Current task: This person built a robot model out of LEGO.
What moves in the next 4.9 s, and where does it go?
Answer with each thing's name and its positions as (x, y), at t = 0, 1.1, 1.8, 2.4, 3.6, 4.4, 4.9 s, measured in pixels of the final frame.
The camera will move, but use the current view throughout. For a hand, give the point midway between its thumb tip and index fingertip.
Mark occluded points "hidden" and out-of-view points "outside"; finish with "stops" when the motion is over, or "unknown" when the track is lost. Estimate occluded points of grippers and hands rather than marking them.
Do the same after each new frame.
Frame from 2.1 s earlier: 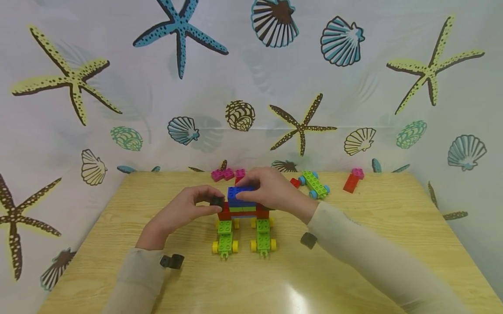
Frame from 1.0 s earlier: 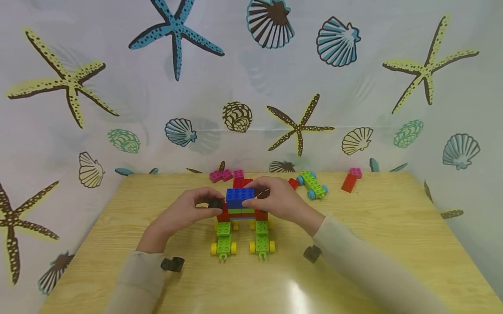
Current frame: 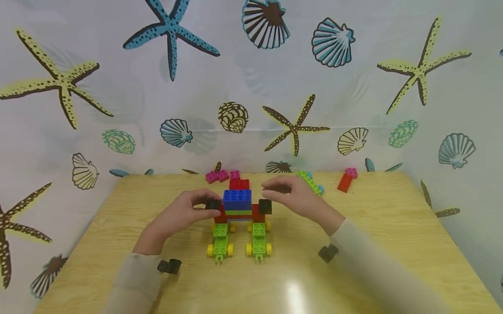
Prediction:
LEGO robot model on green wheeled bases: (239, 222) (240, 222) (240, 222) (239, 223) (246, 222) (267, 223) (278, 224)
red rectangular LEGO brick: (345, 182) (344, 183) (345, 182) (346, 181) (357, 186) (338, 189) (317, 188)
left hand: (212, 201) (213, 201) (213, 201) (213, 201) (218, 202) (237, 203) (246, 203)
right hand: (249, 187) (322, 173) (324, 178) (325, 182) (334, 184) (315, 184) (296, 182)

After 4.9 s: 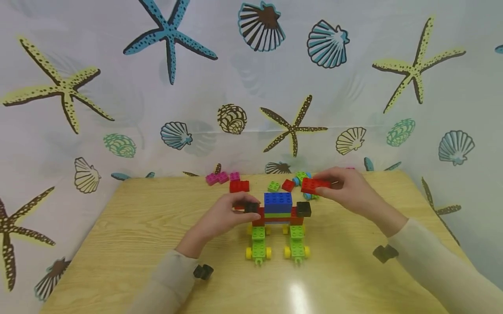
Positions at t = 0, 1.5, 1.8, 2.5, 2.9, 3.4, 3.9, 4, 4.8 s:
LEGO robot model on green wheeled bases: (277, 224) (286, 225) (286, 225) (285, 224) (286, 225) (289, 225) stops
red rectangular LEGO brick: (315, 187) (300, 193) (301, 193) (301, 194) (301, 196) (304, 195) (308, 195) stops
left hand: (246, 204) (253, 204) (253, 204) (253, 204) (252, 204) (237, 192) (229, 186) (228, 186) (230, 189)
right hand: (295, 182) (282, 189) (282, 189) (271, 192) (271, 194) (274, 194) stops

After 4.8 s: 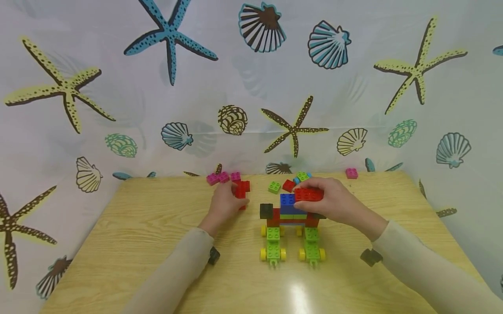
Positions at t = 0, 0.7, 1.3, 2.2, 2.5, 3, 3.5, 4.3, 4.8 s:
red rectangular LEGO brick: (240, 197) (241, 196) (240, 196) (242, 188) (249, 186) (257, 185) (266, 189) (273, 198) (273, 198)
left hand: (231, 190) (229, 191) (228, 192) (231, 184) (237, 184) (244, 183) (252, 187) (258, 194) (259, 194)

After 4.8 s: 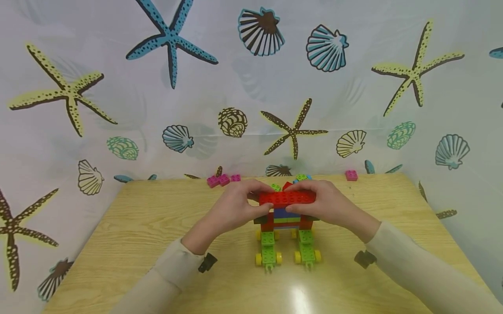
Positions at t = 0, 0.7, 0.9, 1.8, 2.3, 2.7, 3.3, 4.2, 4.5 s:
LEGO robot model on green wheeled bases: (287, 229) (287, 229) (287, 229) (287, 229) (287, 229) (286, 229) (252, 223) (215, 220) (209, 219)
red rectangular LEGO brick: (302, 198) (300, 198) (300, 199) (302, 199) (302, 200) (300, 199) (263, 193) (221, 190) (215, 190)
red rectangular LEGO brick: (273, 199) (273, 200) (273, 201) (273, 200) (273, 200) (271, 200) (235, 197) (193, 193) (186, 194)
left hand: (259, 196) (258, 197) (258, 197) (264, 199) (263, 199) (260, 200) (227, 195) (193, 192) (186, 193)
right hand: (269, 196) (268, 197) (268, 198) (276, 196) (276, 195) (275, 195) (270, 190) (267, 177) (250, 177)

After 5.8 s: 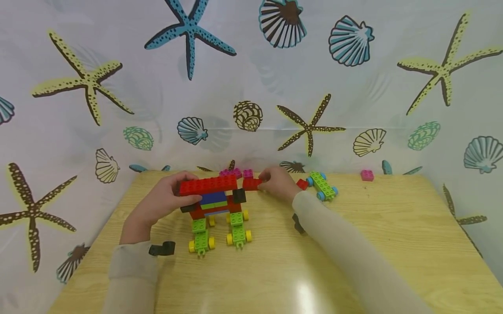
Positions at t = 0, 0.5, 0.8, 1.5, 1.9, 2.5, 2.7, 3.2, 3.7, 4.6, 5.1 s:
LEGO robot model on green wheeled bases: (217, 214) (216, 214) (218, 213) (242, 215) (267, 216) (293, 220) stops
red rectangular LEGO brick: (223, 184) (223, 183) (225, 184) (252, 185) (279, 187) (310, 194) stops
red rectangular LEGO brick: (194, 188) (194, 187) (197, 186) (223, 186) (251, 188) (278, 192) stops
red rectangular LEGO brick: (252, 184) (255, 181) (263, 175) (284, 163) (287, 167) (295, 181) (298, 183) stops
left hand: (195, 187) (195, 186) (197, 186) (221, 185) (245, 186) (271, 189) stops
right hand: (245, 180) (248, 177) (254, 171) (272, 162) (277, 165) (284, 176) (286, 178) (285, 178) (277, 179) stops

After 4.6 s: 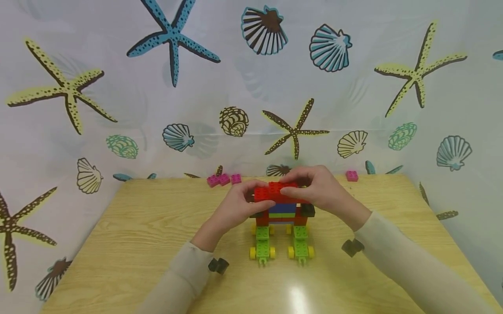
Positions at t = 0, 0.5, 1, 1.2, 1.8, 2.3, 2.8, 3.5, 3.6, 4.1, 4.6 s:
pink square LEGO brick: (213, 181) (213, 181) (213, 181) (213, 181) (213, 181) (213, 181) (213, 181) (213, 181) (213, 181) (216, 179) (233, 182)
pink square LEGO brick: (224, 179) (224, 179) (224, 179) (224, 179) (224, 179) (224, 179) (224, 179) (224, 179) (224, 179) (224, 179) (242, 178)
pink square LEGO brick: (236, 179) (236, 179) (236, 179) (236, 179) (236, 179) (236, 179) (236, 179) (236, 179) (236, 179) (236, 179) (252, 177)
left hand: (259, 192) (259, 192) (259, 192) (259, 192) (261, 193) (257, 195) (239, 187) (203, 173) (201, 173) (207, 178) (224, 180)
right hand: (264, 184) (265, 185) (266, 185) (266, 186) (266, 187) (264, 184) (246, 187) (248, 193) stops

